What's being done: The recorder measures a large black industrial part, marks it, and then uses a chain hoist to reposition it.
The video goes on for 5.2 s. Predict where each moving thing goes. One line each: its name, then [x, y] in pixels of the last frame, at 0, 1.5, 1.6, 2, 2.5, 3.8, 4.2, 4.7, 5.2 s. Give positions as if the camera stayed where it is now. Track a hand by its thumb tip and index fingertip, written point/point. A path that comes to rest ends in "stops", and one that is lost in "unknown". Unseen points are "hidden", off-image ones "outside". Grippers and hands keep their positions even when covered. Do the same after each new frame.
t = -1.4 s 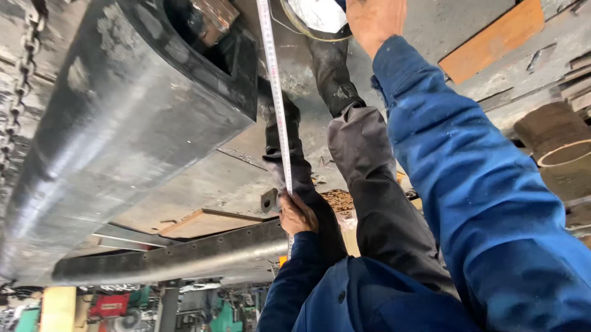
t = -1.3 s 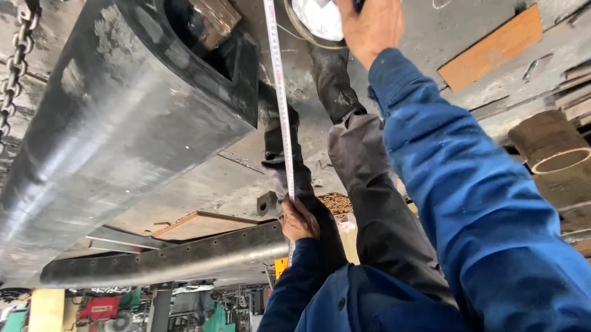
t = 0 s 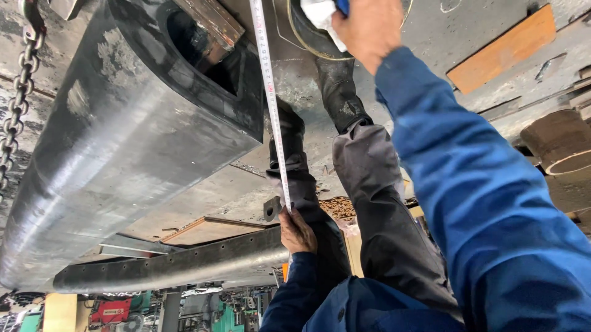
white measuring tape strip: [273, 111] [230, 116] [231, 114] [221, 103] [225, 103] [300, 92] [343, 63] [354, 129] [332, 136]
crumpled white bag: [321, 16] [311, 206] [313, 206] [309, 203] [313, 201] [335, 196] [332, 184] [310, 213] [302, 221]
dark steel dividers: hidden hidden hidden hidden hidden hidden [394, 29] outside [456, 96]
left hand: [293, 210]/[289, 206] [304, 208]/[292, 193] [304, 206]/[293, 191] [301, 202]/[291, 188] [303, 199]/[293, 186] [338, 207]/[318, 187] [332, 190]/[313, 172] [309, 223]/[297, 203] [297, 230]/[287, 205]
right hand: [342, 18]/outside [347, 15]/[351, 15] unknown

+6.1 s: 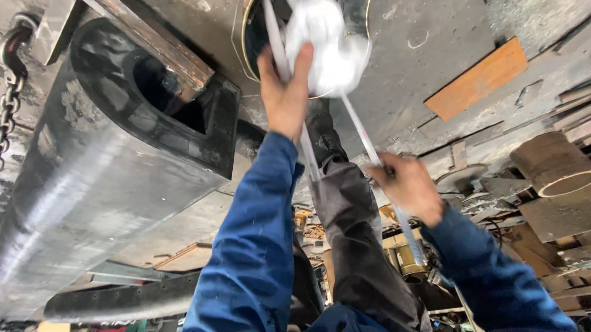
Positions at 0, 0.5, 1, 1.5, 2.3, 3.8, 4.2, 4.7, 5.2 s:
white measuring tape strip: [319, 101] [345, 56] [326, 91] [445, 148] [445, 148] [445, 148] [445, 148] hidden hidden
crumpled white bag: [325, 48] outside [363, 33] [408, 84] [408, 84] hidden hidden hidden hidden
gold metal tool bucket: [300, 41] [309, 32] [368, 62] [393, 64] stops
dark steel dividers: [388, 170] hidden hidden hidden [187, 211] [168, 215] [183, 205] [184, 214] [181, 215]
left hand: [309, 54]/[285, 44] [265, 82]/[238, 70] [322, 109]/[327, 107] [307, 182]/[309, 173] [186, 209]/[191, 192] [184, 206]/[188, 194] [190, 198]/[199, 198] [187, 200]/[199, 202] [181, 213]/[188, 202]
right hand: [371, 171]/[370, 154] [361, 55]/[365, 77] [375, 74]/[375, 64] [467, 134]/[464, 125] [191, 234]/[190, 224] [165, 246]/[152, 239] [184, 232]/[182, 221] [189, 240]/[176, 228] [179, 227]/[182, 228]

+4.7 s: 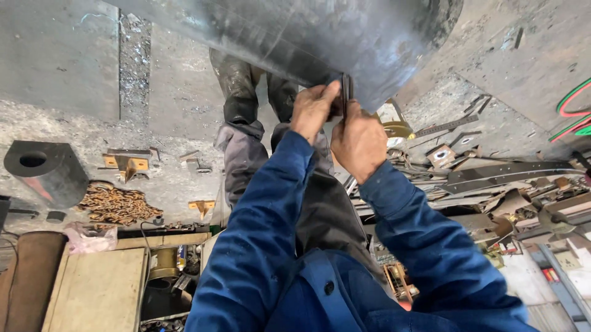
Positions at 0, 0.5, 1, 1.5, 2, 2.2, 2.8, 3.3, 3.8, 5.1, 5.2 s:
dark steel dividers: [346, 95] [354, 97] [278, 83] [203, 22] [202, 14] [200, 13] outside [193, 5] [169, 9] outside outside
left hand: [337, 83]/[341, 96] [342, 90]/[349, 89] [251, 73]/[264, 69] [181, 5]/outside outside outside [181, 1]/[216, 1] outside/[225, 14] [150, 24]/[172, 34] outside outside
right hand: [343, 122]/[353, 103] [369, 109]/[362, 110] [286, 98]/[286, 78] [197, 38]/[197, 15] [191, 31]/[190, 9] [189, 28]/[190, 6] [163, 12]/outside [178, 53]/outside [173, 33]/[186, 19] outside outside

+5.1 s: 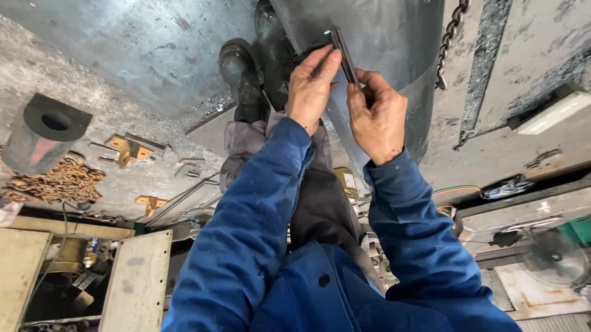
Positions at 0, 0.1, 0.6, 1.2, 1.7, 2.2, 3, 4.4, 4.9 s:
dark steel dividers: [345, 57] [345, 57] [347, 55] [337, 51] [346, 58] [332, 63] outside outside outside
left hand: [335, 56]/[339, 47] [335, 56]/[338, 47] [336, 54]/[340, 46] [335, 57]/[346, 52] [338, 50]/[344, 62] [315, 44]/[319, 58] outside outside outside
right hand: [352, 85]/[353, 74] [353, 85]/[355, 73] [355, 84]/[356, 71] [350, 81]/[352, 56] [349, 79]/[350, 72] [329, 96]/[340, 71] outside outside outside

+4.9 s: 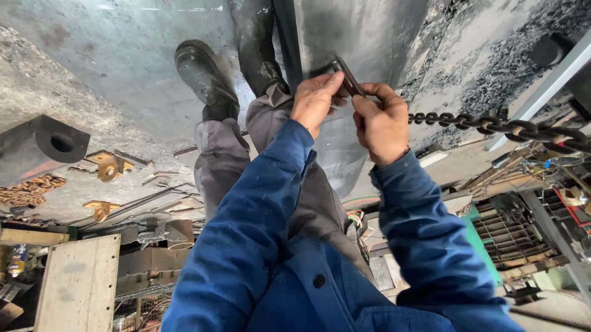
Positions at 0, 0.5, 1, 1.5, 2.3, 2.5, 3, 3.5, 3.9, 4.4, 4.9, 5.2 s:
dark steel dividers: [348, 78] [343, 82] [340, 88] [350, 35] outside outside outside outside outside outside hidden hidden
left hand: [341, 74]/[350, 86] [338, 76]/[338, 89] [319, 81]/[325, 89] [335, 25]/[333, 24] outside outside outside outside outside outside unknown
right hand: [355, 100]/[357, 92] [348, 126]/[356, 90] [351, 101]/[343, 97] [363, 63]/[356, 59] outside outside outside outside outside outside unknown

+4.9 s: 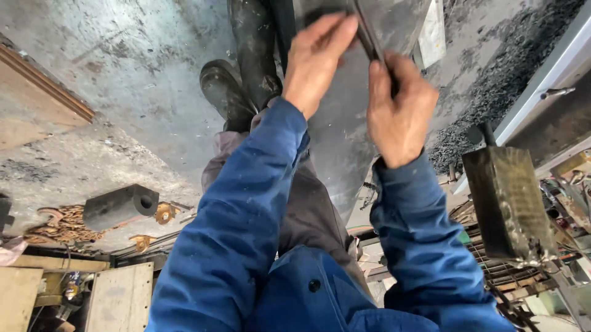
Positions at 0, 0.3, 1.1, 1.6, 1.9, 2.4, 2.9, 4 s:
dark steel dividers: [368, 39] [362, 6] outside outside [369, 16] [342, 24] outside hidden
left hand: [352, 28]/[355, 26] outside [343, 3]/outside outside/[358, 9] [345, 3]/[349, 17] outside/[303, 4] outside unknown
right hand: [379, 64]/[383, 58] [375, 26]/[374, 18] [350, 25]/outside [386, 12]/[386, 8] [369, 24]/outside [339, 64]/[356, 37] outside unknown

